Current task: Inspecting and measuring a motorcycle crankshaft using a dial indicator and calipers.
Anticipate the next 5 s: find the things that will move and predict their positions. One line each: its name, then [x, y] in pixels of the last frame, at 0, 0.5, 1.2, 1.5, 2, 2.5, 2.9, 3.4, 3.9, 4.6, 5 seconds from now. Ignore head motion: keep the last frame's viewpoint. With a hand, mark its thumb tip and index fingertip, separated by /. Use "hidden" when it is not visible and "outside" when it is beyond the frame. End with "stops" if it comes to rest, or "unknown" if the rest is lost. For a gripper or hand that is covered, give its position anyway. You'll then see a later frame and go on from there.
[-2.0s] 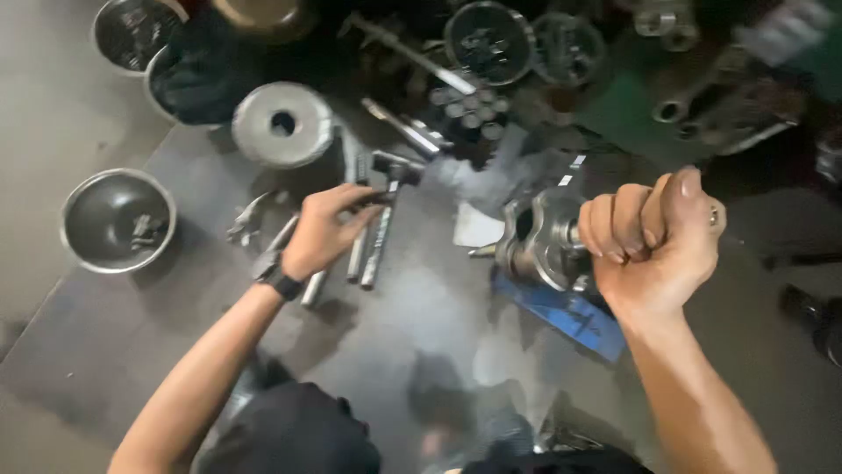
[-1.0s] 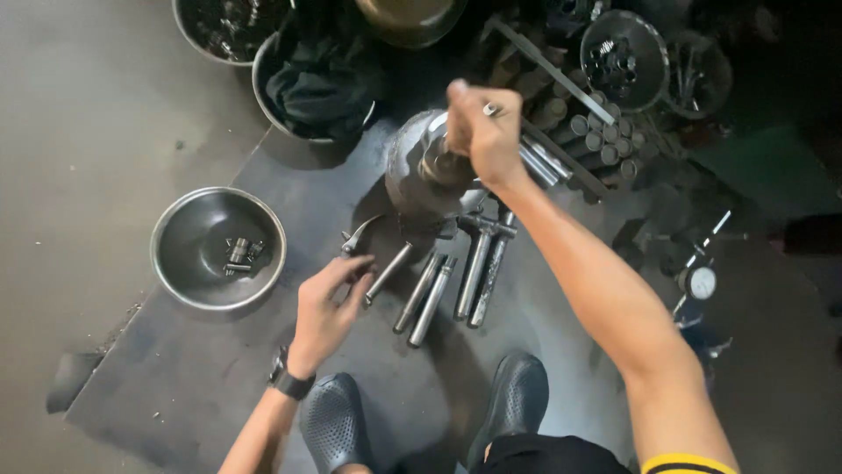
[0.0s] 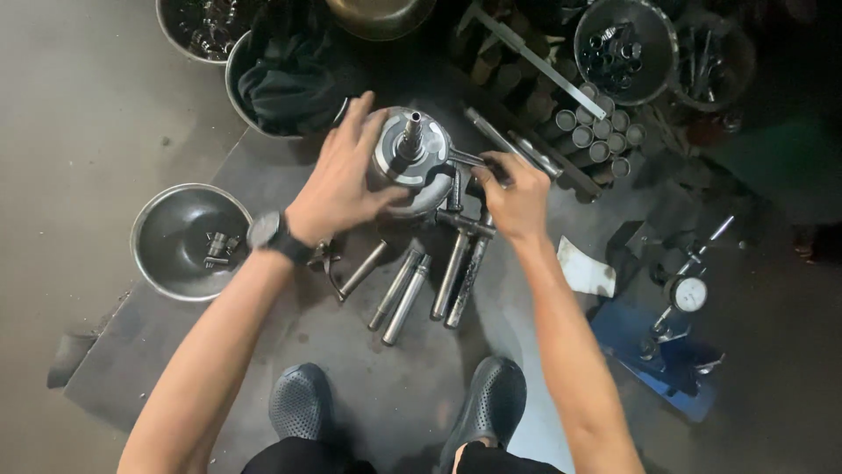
steel punch with flared head: [362, 270] [362, 270] [369, 267] [312, 256] [454, 55] [434, 91] [444, 99] [448, 111] [454, 116] [441, 80] [361, 249]
large steel hammer: [471, 270] [471, 270] [471, 270] [488, 232] [509, 234] [596, 258] [629, 278] [530, 115] [563, 200] [589, 266] [536, 255]
left hand: [399, 187]/[375, 99] [400, 194]/[390, 102] [367, 284]/[363, 280] [343, 294]/[344, 248] [475, 99]/[471, 74] [450, 121]/[445, 95] [452, 132]/[443, 105] [451, 141]/[446, 114] [447, 143]/[444, 106] [462, 120]/[461, 98] [379, 271]/[373, 258]
right hand: [476, 169]/[485, 154] [437, 229]/[438, 217] [494, 244]/[500, 241] [469, 263]/[482, 259] [503, 259]/[514, 255] [598, 270]/[554, 274] [637, 295]/[573, 286] [520, 116]/[520, 175] [541, 194]/[525, 224] [589, 274]/[558, 288] [525, 264]/[536, 266]

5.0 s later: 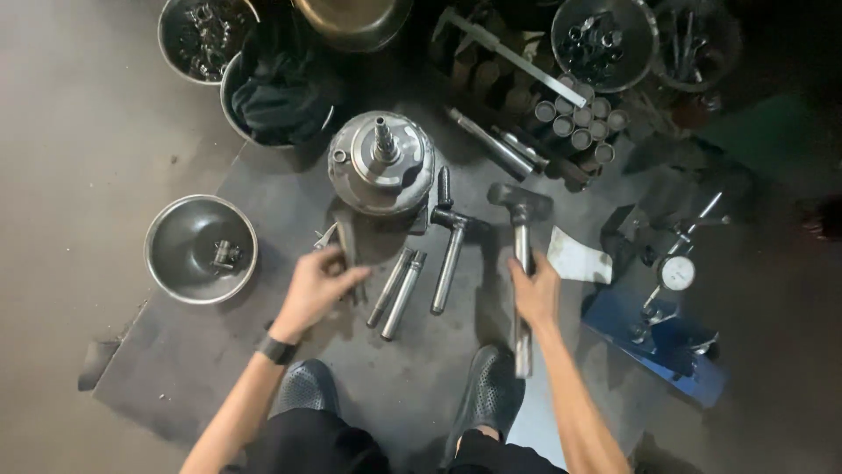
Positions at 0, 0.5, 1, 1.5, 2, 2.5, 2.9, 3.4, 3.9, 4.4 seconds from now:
steel crankshaft with connecting rod: [383, 154] [383, 154] [321, 184] [257, 233] [302, 187] [382, 151] [380, 149] [385, 143] [341, 163] [262, 244]
large steel hammer: [521, 250] [490, 233] stops
left hand: [364, 272]/[360, 260] [349, 198]/[322, 158] [285, 163]/[300, 154] [166, 228]/[208, 203] [233, 165]/[273, 157] [391, 127]/[378, 126] [374, 173]/[340, 124] [405, 155]/[376, 105] [321, 143]/[324, 134] [188, 244]/[244, 218]
right hand: [512, 259]/[524, 261] [488, 239]/[493, 229] [433, 292]/[428, 281] [349, 301]/[340, 288] [395, 272]/[386, 266] [456, 249]/[446, 242] [428, 246]/[421, 241] [411, 252]/[403, 247] [427, 267]/[419, 260] [286, 405]/[303, 274]

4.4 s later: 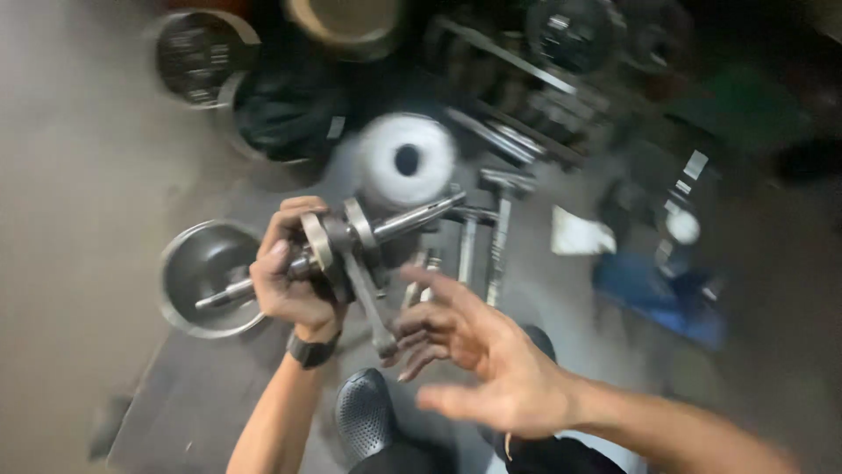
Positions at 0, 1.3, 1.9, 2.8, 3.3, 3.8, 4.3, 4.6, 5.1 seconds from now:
steel crankshaft with connecting rod: [339, 245] [769, 317] [681, 295] [651, 298] [648, 297] [643, 296] [645, 297] [653, 297] [647, 297]
left hand: [272, 253]/[316, 222] [685, 319]/[680, 299] [626, 284]/[621, 284] [645, 305]/[622, 281] [641, 305]/[617, 288] [644, 303]/[622, 288] [642, 303]/[622, 296] [645, 304]/[623, 286] [614, 295]/[605, 284]
right hand: [422, 384]/[403, 262] outside [734, 301]/[745, 287] [717, 310]/[698, 319] [702, 322]/[697, 310] [697, 318]/[690, 313] [698, 313]/[686, 317] [705, 325]/[701, 304] [700, 322]/[694, 310]

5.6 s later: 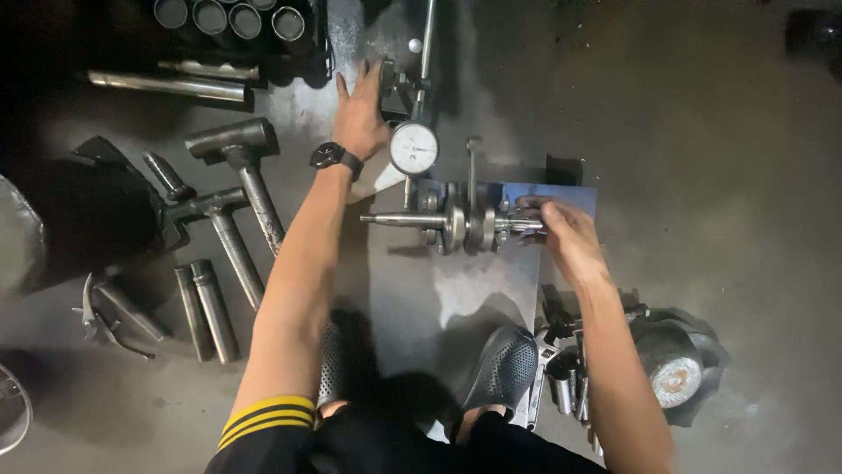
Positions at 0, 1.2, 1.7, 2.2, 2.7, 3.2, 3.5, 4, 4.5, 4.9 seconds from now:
steel crankshaft with connecting rod: [470, 221] [467, 227] [469, 225] [471, 225] [468, 220] [516, 291] [553, 311] [721, 376] outside [713, 393]
left hand: [382, 122]/[378, 59] [393, 122]/[374, 66] [388, 125]/[375, 68] [392, 139]/[360, 72] [407, 245]/[405, 230] [417, 241]/[454, 216] [615, 278]/[625, 272] [796, 388]/[796, 343] [701, 375]/[697, 340] [651, 367]/[644, 331]
right hand: [544, 206]/[525, 206] [525, 235]/[524, 218] [523, 236]/[523, 220] [528, 227]/[524, 219] [528, 219]/[523, 223] [609, 332]/[588, 318] [571, 316]/[548, 272] [743, 387]/[739, 384] outside [690, 414]/[736, 380]

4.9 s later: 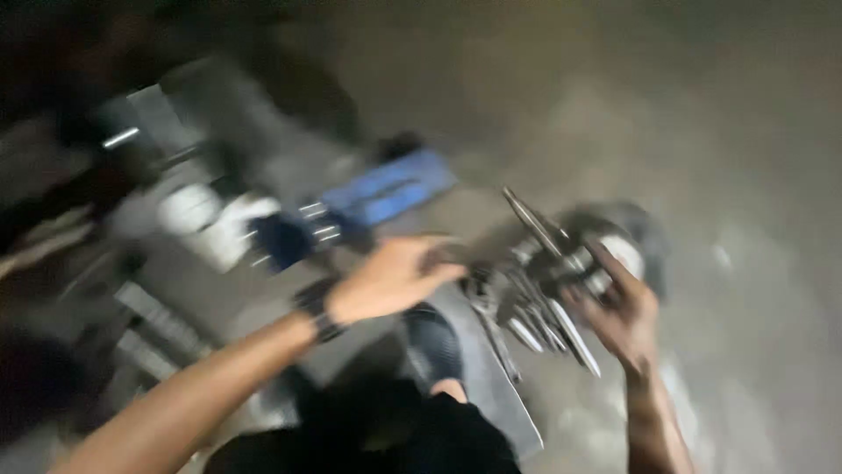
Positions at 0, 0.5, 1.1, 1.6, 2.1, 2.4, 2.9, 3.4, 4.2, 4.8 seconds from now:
steel crankshaft with connecting rod: [572, 263] [279, 245] [297, 236] [314, 234] [314, 233] [318, 233] [313, 233] [316, 234] [312, 233] [298, 255]
left hand: [463, 272]/[461, 245] [225, 279]/[223, 269] [258, 267]/[265, 266] [286, 264]/[275, 241] [294, 264]/[278, 242] [291, 263]/[280, 241] [289, 265]/[280, 242] [294, 267]/[285, 246] [290, 269]/[283, 247] [176, 280]/[211, 246]
right hand: [563, 292]/[585, 242] [341, 237]/[330, 210] [339, 223]/[335, 203] [359, 204]/[365, 205] [360, 217]/[356, 203] [371, 203]/[379, 192] [359, 204]/[360, 199] [361, 213]/[368, 200] [363, 218]/[359, 199] [384, 242]/[386, 234]

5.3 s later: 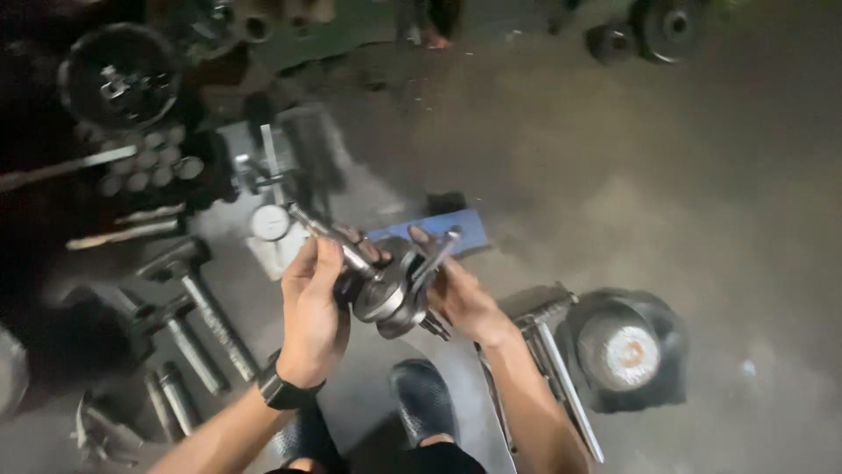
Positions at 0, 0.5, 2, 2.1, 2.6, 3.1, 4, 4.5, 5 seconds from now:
steel crankshaft with connecting rod: [392, 287] [639, 336] [349, 253] [352, 256] [348, 253] [362, 253] stops
left hand: [327, 238]/[355, 242] [591, 337]/[584, 306] [308, 275]/[312, 269] [312, 275]/[318, 275] [312, 274]/[317, 272] [338, 279]/[331, 257] [341, 281]/[339, 263] [335, 278]/[334, 259] [338, 280]/[343, 267]
right hand: [453, 273]/[415, 236] [611, 336]/[660, 335] [392, 253]/[388, 235] [395, 253]/[393, 237] [389, 250]/[387, 231] [403, 239]/[408, 242] [407, 229]/[409, 237] [406, 246]/[409, 240] [403, 233]/[403, 231]

